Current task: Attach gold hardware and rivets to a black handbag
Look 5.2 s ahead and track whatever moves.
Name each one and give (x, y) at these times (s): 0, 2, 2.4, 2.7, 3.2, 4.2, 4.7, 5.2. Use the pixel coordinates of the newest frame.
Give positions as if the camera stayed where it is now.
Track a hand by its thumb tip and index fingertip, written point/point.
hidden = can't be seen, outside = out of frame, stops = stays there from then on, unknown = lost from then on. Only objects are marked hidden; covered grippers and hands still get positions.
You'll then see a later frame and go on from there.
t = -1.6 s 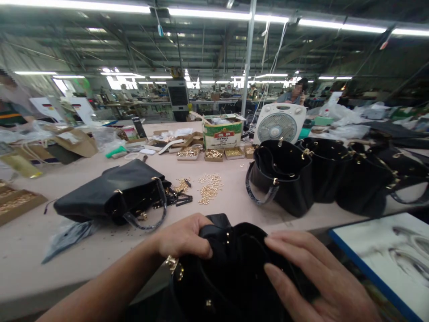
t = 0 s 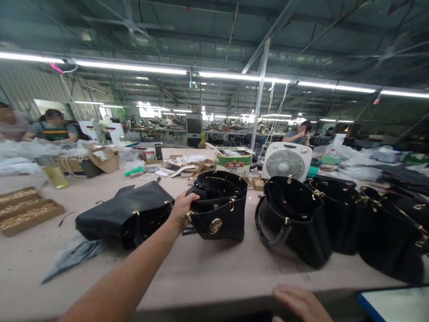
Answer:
black handbag with gold emblem: (126, 215) hidden hidden hidden outside outside outside hidden

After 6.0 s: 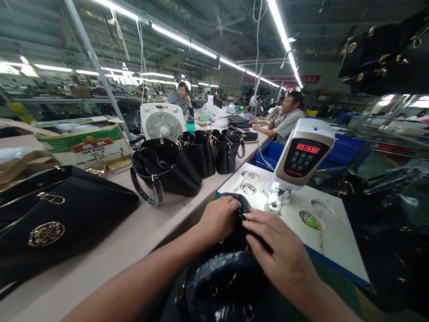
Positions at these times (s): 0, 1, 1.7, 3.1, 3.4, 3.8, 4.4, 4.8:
black handbag with gold emblem: (225, 268) (217, 269) (232, 277) (256, 230) (270, 255) (276, 305) (298, 311) (276, 255)
left hand: (232, 214)/(240, 209) (223, 213)/(229, 210) (216, 224)/(232, 217) (249, 231)/(247, 228) (295, 236)/(291, 243) (317, 295)/(311, 280) (317, 278)/(318, 277) (279, 220)/(273, 225)
right hand: (250, 237)/(240, 228) (238, 218)/(230, 201) (242, 218)/(229, 210) unknown

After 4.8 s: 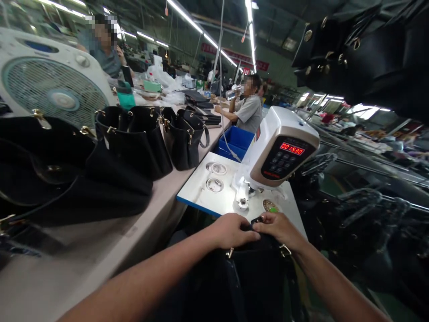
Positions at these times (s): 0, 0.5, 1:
black handbag with gold emblem: (258, 282) (248, 260) (250, 246)
left hand: (259, 237)/(250, 239) (249, 224)/(248, 228) (248, 207)/(246, 211)
right hand: (252, 225)/(257, 228) (247, 219)/(251, 222) (250, 197)/(255, 209)

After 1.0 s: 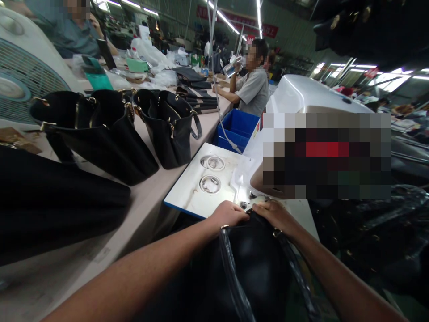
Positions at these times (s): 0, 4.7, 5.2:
black handbag with gold emblem: (251, 273) (245, 248) (243, 246)
left hand: (248, 219)/(246, 224) (239, 208)/(239, 213) (239, 208)/(238, 212)

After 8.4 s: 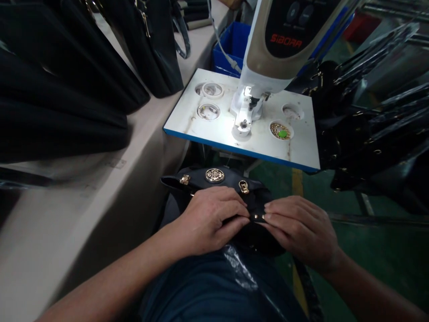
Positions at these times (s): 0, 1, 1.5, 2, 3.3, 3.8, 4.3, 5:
black handbag with gold emblem: (221, 207) (202, 178) (218, 198) (208, 211) (179, 196) (175, 191) (156, 225) (179, 240)
left hand: (249, 221)/(251, 220) (215, 190)/(224, 194) (210, 234)/(212, 227) (195, 254)/(192, 249) (175, 200)/(172, 185) (173, 201)/(181, 186) (146, 301)/(174, 233) (161, 188)/(165, 197)

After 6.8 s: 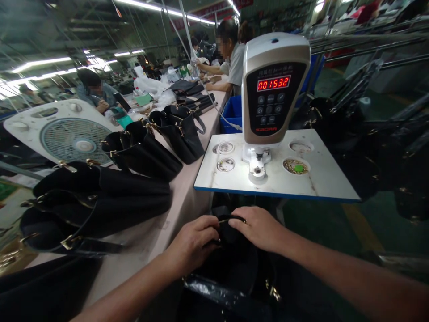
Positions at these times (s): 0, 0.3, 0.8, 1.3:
black handbag with gold emblem: (231, 273) (227, 279) (252, 273) (285, 296)
left hand: (215, 242)/(218, 245) (223, 249)/(221, 249) (235, 226)/(226, 220) (272, 240)/(262, 237)
right hand: (231, 223)/(232, 225) (225, 232)/(230, 232) (245, 208)/(226, 202) (271, 266)/(259, 240)

